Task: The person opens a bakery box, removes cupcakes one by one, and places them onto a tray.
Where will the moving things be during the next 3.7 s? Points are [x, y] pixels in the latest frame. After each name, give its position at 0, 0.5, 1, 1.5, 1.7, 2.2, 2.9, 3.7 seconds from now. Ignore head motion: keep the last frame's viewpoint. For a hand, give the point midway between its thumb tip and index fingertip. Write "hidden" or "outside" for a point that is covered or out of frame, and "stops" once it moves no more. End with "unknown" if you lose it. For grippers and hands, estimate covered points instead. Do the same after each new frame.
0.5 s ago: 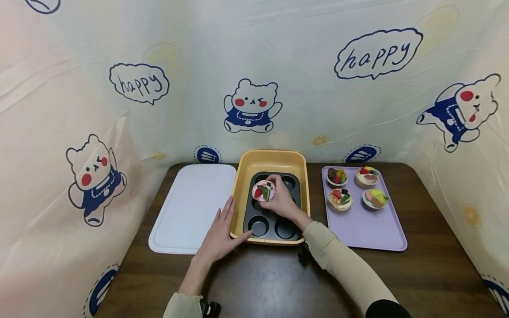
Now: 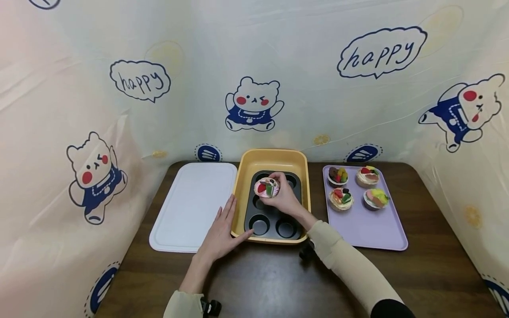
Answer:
pink frosted cupcake with strawberry and green leaf: [266, 188] [274, 188] [292, 191] [310, 199] [318, 203] [342, 210] [375, 226] [383, 230]
right hand: [258, 188] [265, 186] [283, 189] [302, 198] [311, 201] [334, 209] [369, 225] [377, 229]

